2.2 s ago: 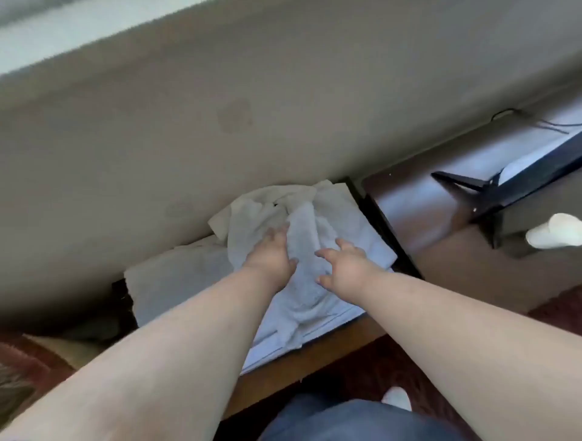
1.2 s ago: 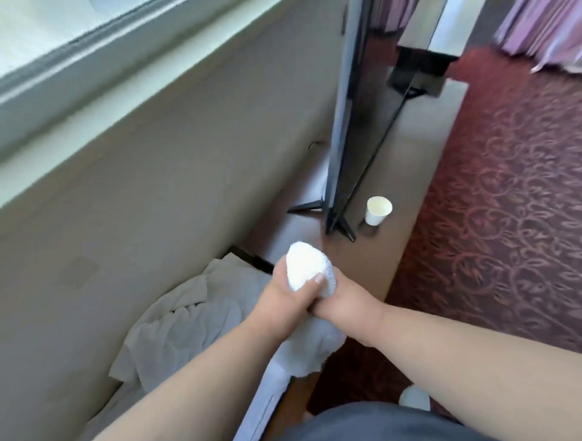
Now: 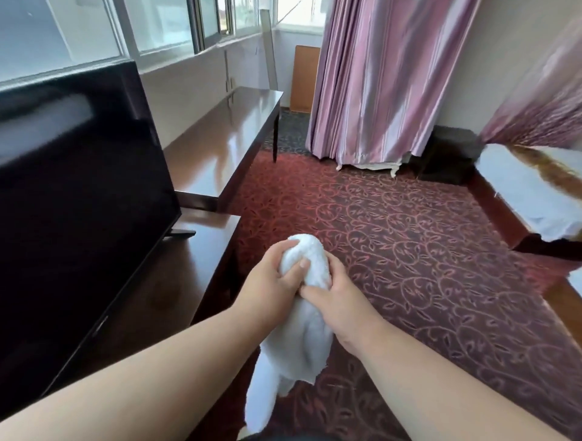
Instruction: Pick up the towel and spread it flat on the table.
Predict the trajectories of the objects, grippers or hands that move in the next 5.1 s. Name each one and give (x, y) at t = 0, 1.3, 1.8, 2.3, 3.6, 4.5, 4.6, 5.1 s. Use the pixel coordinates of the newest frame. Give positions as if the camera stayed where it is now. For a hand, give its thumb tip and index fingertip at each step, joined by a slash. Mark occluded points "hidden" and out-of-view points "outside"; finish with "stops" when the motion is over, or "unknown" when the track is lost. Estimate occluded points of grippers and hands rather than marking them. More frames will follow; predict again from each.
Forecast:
white terry towel: (298, 327) (253, 89) (238, 70) (227, 109) (221, 107) (216, 95) (214, 97) (201, 126)
left hand: (304, 259)/(298, 238) (250, 74)/(253, 77) (230, 68)/(234, 61) (217, 110)/(215, 108) (206, 99)/(206, 97) (195, 73)/(203, 76) (194, 82)/(201, 83) (197, 134)/(195, 142)
right hand: (295, 286)/(309, 248) (259, 76)/(252, 82) (235, 69)/(232, 63) (232, 106)/(228, 105) (220, 109)/(217, 106) (208, 102)/(205, 98) (197, 96)/(195, 95) (199, 123)/(199, 128)

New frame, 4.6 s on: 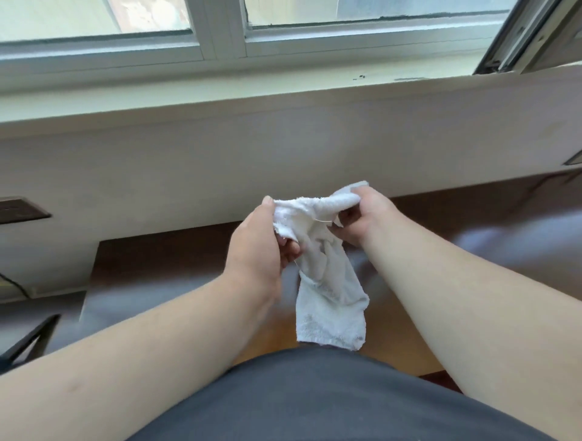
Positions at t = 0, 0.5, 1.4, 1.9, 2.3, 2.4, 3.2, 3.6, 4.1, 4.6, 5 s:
white terry towel: (326, 259) (263, 268) (280, 265) (278, 265) (303, 261) (318, 251) (313, 267) (317, 291) (312, 289) (305, 289) (318, 287)
left hand: (272, 199)/(288, 216) (190, 298)/(190, 298) (311, 286)/(313, 295) (291, 283)/(280, 282) unknown
right hand: (340, 196)/(340, 189) (285, 250)/(297, 246) (338, 295)/(350, 292) (332, 296)/(341, 303) (409, 224)/(412, 230) (427, 212)/(432, 210) (421, 301)/(411, 291) (415, 293)/(405, 286) (364, 297)/(359, 282) (325, 319)/(320, 292) (400, 294)/(412, 268)

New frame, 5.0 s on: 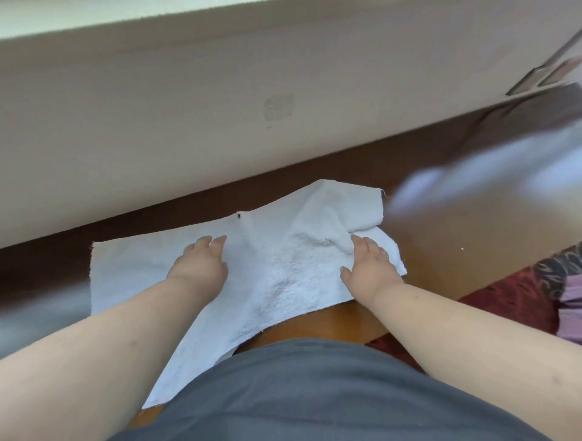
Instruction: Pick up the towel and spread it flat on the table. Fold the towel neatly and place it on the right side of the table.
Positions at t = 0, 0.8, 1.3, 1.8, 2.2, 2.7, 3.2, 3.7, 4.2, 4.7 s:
white terry towel: (255, 273) (356, 260) (353, 259) (359, 255) (355, 253) (322, 268) (245, 291) (199, 297) (192, 301) (203, 293)
left hand: (219, 258)/(219, 231) (373, 200)/(367, 184) (360, 181)/(358, 172) (370, 173)/(378, 161) (375, 169)/(377, 168) (316, 164)/(317, 165) (215, 191)/(231, 179) (112, 225)/(113, 207) (83, 260)/(93, 244) (138, 274)/(146, 241)
right hand: (343, 266)/(355, 235) (421, 310)/(398, 276) (435, 273)/(434, 267) (448, 256)/(453, 243) (443, 262)/(443, 263) (410, 274)/(396, 275) (268, 343)/(256, 337) (157, 403)/(146, 403) (118, 419)/(112, 422) (181, 341)/(178, 333)

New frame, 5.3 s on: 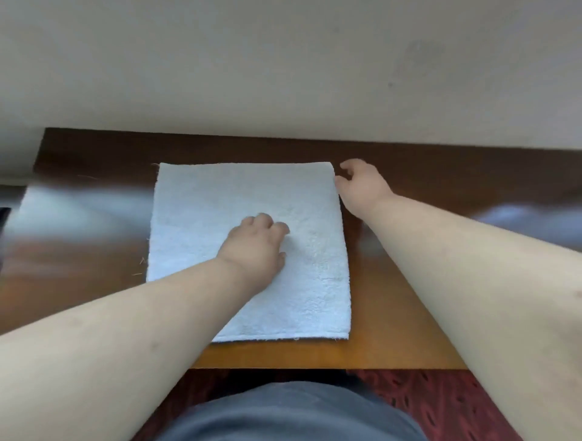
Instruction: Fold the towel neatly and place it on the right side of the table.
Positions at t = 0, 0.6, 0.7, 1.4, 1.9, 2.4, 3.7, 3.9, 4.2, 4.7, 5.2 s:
white terry towel: (250, 246) (288, 236) (304, 234) (362, 262) (342, 278) (327, 304) (333, 223) (333, 223) (336, 225) (330, 236) (337, 253)
left hand: (284, 248)/(284, 222) (337, 283)/(317, 269) (340, 290)/(322, 276) (272, 334)/(275, 317) (240, 344)/(238, 336) (229, 364)/(239, 346) (246, 171)/(243, 181) (248, 165)/(241, 162) (246, 228)/(229, 225) (244, 237)/(226, 235) (252, 252)/(249, 253)
right hand: (336, 175)/(341, 164) (370, 178)/(381, 182) (393, 191)/(403, 197) (437, 320)/(438, 331) (413, 351)/(418, 334) (418, 374)/(399, 355) (410, 189)/(412, 189) (407, 194)/(412, 196) (412, 244)/(425, 240) (403, 267)/(419, 256) (406, 268)/(405, 265)

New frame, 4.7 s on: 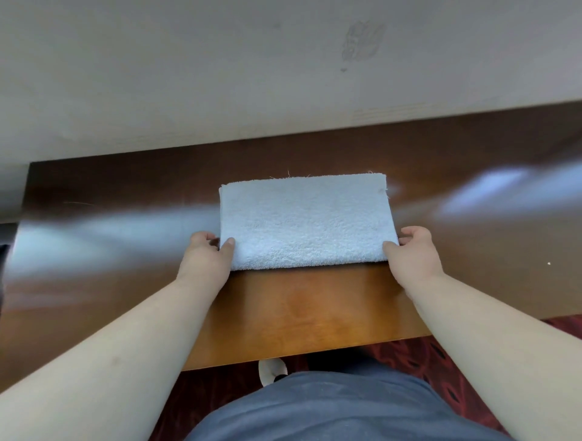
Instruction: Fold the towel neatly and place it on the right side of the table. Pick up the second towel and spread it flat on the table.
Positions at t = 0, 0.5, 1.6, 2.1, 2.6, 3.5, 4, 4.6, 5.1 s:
white terry towel: (307, 222) (316, 237) outside outside outside outside outside hidden hidden
left hand: (229, 237)/(213, 238) (238, 250)/(237, 252) (504, 234)/(495, 235) (565, 171)/(551, 152) (576, 142)/(549, 108) outside outside/(574, 186) outside unknown
right hand: (387, 242)/(401, 230) (389, 243)/(389, 240) outside outside outside outside outside outside outside

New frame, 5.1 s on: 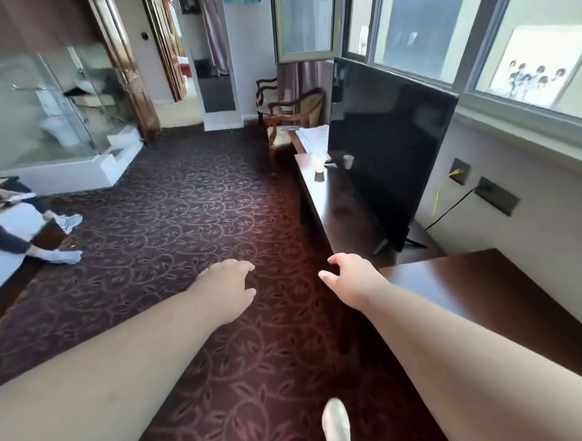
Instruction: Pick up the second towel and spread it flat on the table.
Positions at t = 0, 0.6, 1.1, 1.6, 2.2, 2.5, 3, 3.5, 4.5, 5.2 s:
crumpled white towel: hidden (333, 134) (333, 134) (333, 134) (333, 134) (333, 134) (333, 134) (336, 132) (328, 94) (288, 87)
left hand: (255, 287)/(252, 264) (251, 185)/(247, 177) (249, 150)/(250, 146) (264, 123)/(266, 120) (276, 116)/(281, 116) (290, 115)/(296, 116) (306, 123)/(312, 121) (329, 125)/(326, 127) (331, 78)/(331, 81) (288, 62)/(289, 65)
right hand: (320, 271)/(329, 259) (285, 181)/(293, 178) (275, 144)/(282, 145) (299, 123)/(304, 125) (308, 120)/(315, 123) (309, 122)/(317, 125) (320, 125)/(330, 127) (326, 133)/(326, 134) (329, 80)/(334, 85) (290, 69)/(292, 73)

